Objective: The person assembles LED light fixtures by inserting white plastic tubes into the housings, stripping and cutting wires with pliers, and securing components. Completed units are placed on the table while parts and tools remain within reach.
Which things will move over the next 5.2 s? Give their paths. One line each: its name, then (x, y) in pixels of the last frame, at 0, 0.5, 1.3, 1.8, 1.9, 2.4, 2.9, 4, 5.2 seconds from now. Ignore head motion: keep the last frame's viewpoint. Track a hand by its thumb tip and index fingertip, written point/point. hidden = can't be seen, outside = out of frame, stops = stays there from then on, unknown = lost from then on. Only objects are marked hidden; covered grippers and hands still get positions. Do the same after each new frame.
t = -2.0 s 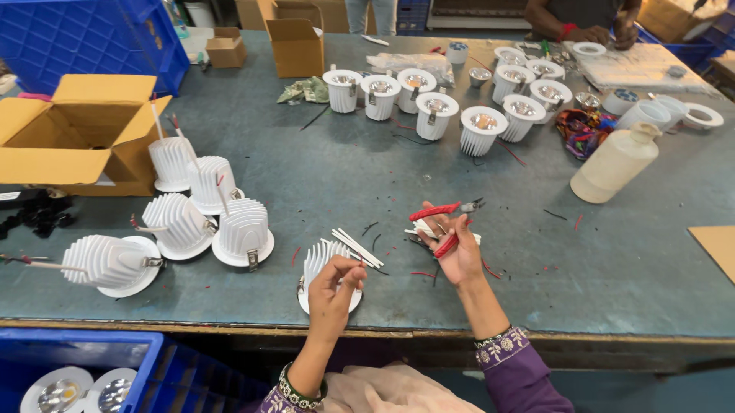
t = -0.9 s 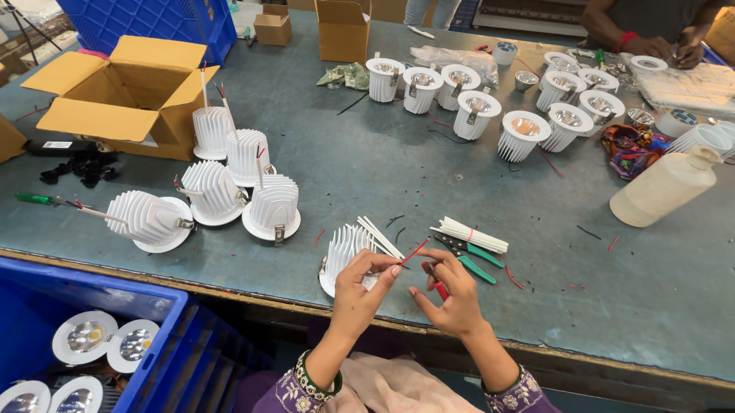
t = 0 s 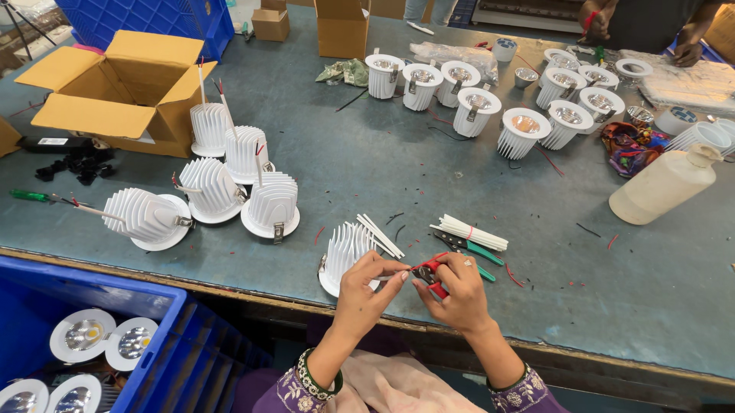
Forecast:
red-handled wire cutters: (431, 276) (431, 277) (444, 266) (431, 265) (432, 265) (440, 267) stops
green-handled wire stripper: (471, 251) (471, 251) (471, 251) (471, 251) (471, 251) (471, 251) (475, 238) (403, 274) (396, 273)
left hand: (404, 276)/(405, 265) (405, 277)/(406, 267) (405, 277)/(405, 268) (383, 283)/(377, 277) (380, 284)/(372, 279) (370, 291)/(367, 284) (367, 295)/(364, 289) (370, 282)/(369, 276) (375, 284)/(373, 278)
right hand: (415, 282)/(437, 283) (414, 284)/(436, 282) (422, 273)/(439, 265) (420, 274)/(438, 270) (420, 275)/(434, 272) (465, 264)/(473, 253) (470, 256)/(476, 247) (411, 297)/(402, 270) (402, 294)/(408, 283)

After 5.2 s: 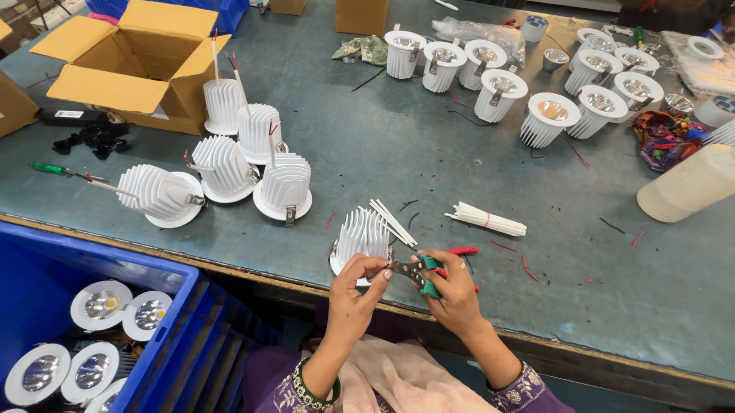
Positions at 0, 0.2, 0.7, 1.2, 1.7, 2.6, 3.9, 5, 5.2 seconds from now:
right hand: (415, 283)/(422, 273) (412, 291)/(426, 276) (409, 294)/(427, 283) (404, 302)/(419, 293) (407, 300)/(389, 278) (420, 279)/(411, 262) (427, 283)/(402, 262) (423, 283)/(414, 270) (418, 286)/(414, 272)

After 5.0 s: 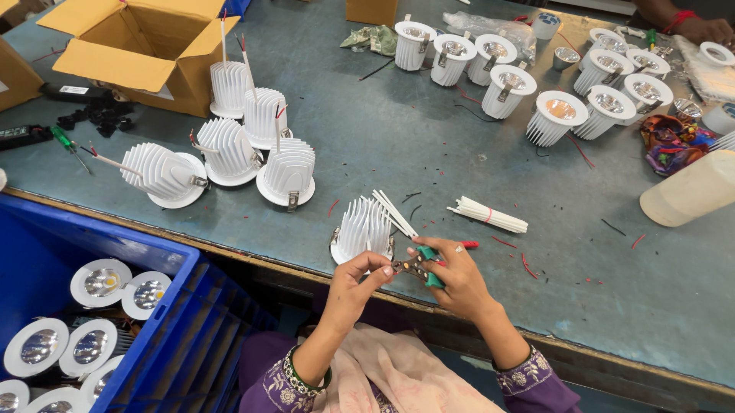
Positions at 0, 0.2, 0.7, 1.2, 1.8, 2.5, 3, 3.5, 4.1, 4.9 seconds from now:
green-handled wire stripper: (424, 265) (424, 265) (430, 272) (422, 278) (505, 236) (500, 261) stops
left hand: (388, 270)/(391, 272) (388, 270)/(391, 272) (388, 269)/(392, 272) (394, 270)/(390, 275) (391, 264)/(393, 267) (392, 266)/(396, 269) (392, 272)/(392, 273) (384, 272)/(387, 270) (391, 277)/(390, 273) (391, 284)/(334, 223)
right hand: (426, 277)/(418, 263) (422, 279)/(418, 265) (418, 289)/(440, 279) (415, 299)/(420, 295) (507, 235)/(489, 253) (458, 259)/(470, 246) (405, 277)/(409, 266) (402, 276)/(409, 270) (405, 273)/(411, 269) (435, 272)/(434, 271)

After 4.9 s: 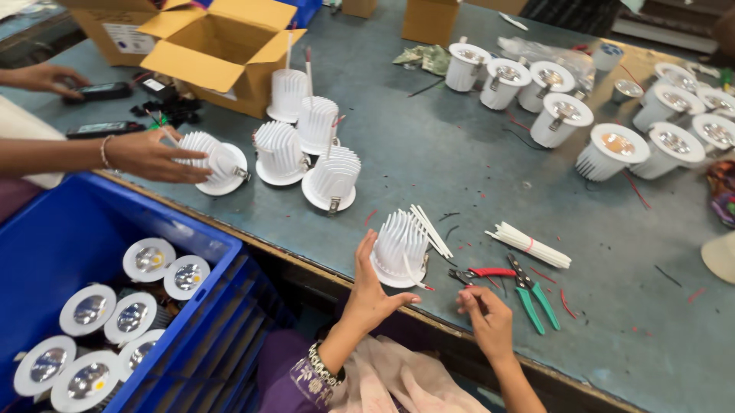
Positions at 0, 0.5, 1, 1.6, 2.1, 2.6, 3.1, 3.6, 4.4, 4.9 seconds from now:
white finned LED light housing: (400, 249) (400, 250) (352, 243) (287, 192) (285, 188) stops
white finned LED light housing: (611, 153) (611, 153) (611, 153) (611, 153) (611, 153) (611, 153) (611, 153) (612, 145) (569, 192) (558, 168)
left hand: (421, 300)/(371, 232) (419, 272)/(386, 224) (370, 260)/(328, 221) (309, 205)/(264, 172) (306, 208)/(262, 168) (364, 255)/(336, 233) (399, 260)/(383, 236) stops
right hand: (465, 295)/(463, 293) (451, 297)/(452, 298) (454, 298)/(459, 297) (447, 296)/(451, 295) (450, 301)/(455, 300) (452, 301)/(457, 302) (544, 203)/(549, 203) (567, 173)/(599, 152) (563, 191)/(589, 175) (608, 166)/(587, 154)

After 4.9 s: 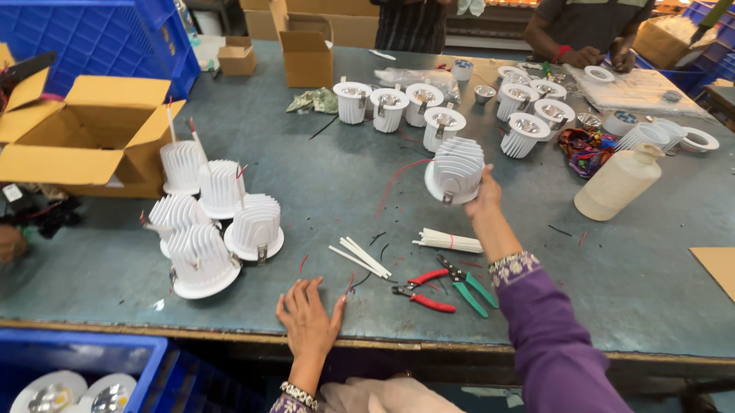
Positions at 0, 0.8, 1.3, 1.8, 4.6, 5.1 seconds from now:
white finned LED light housing: (455, 171) (348, 295) (355, 289) stops
left hand: (343, 300)/(318, 279) (349, 314)/(319, 276) (331, 302)/(320, 283) (320, 301)/(318, 296) unknown
right hand: (489, 160)/(472, 155) (371, 269)/(370, 271) (405, 260)/(405, 255) (375, 266)/(377, 261) (392, 291)/(391, 287) (399, 300)/(399, 291)

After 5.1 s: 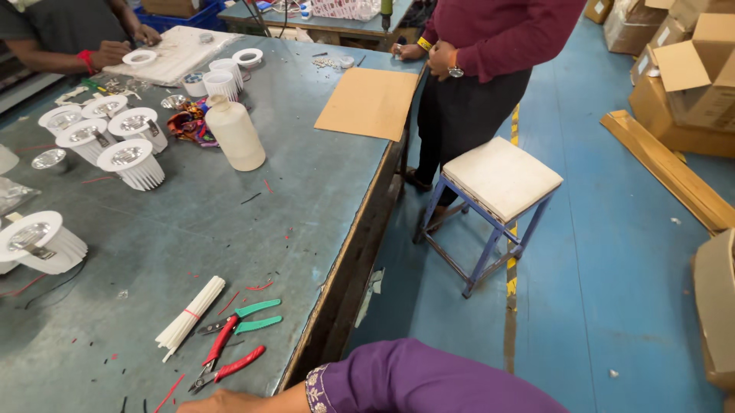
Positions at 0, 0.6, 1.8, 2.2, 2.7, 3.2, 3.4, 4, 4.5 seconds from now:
thin white plastic tube: hidden hidden (167, 382) (199, 378) (192, 388) (174, 380) (175, 397) outside (157, 393)
right hand: outside outside (162, 403)/(152, 408) outside outside outside/(159, 410) outside outside outside

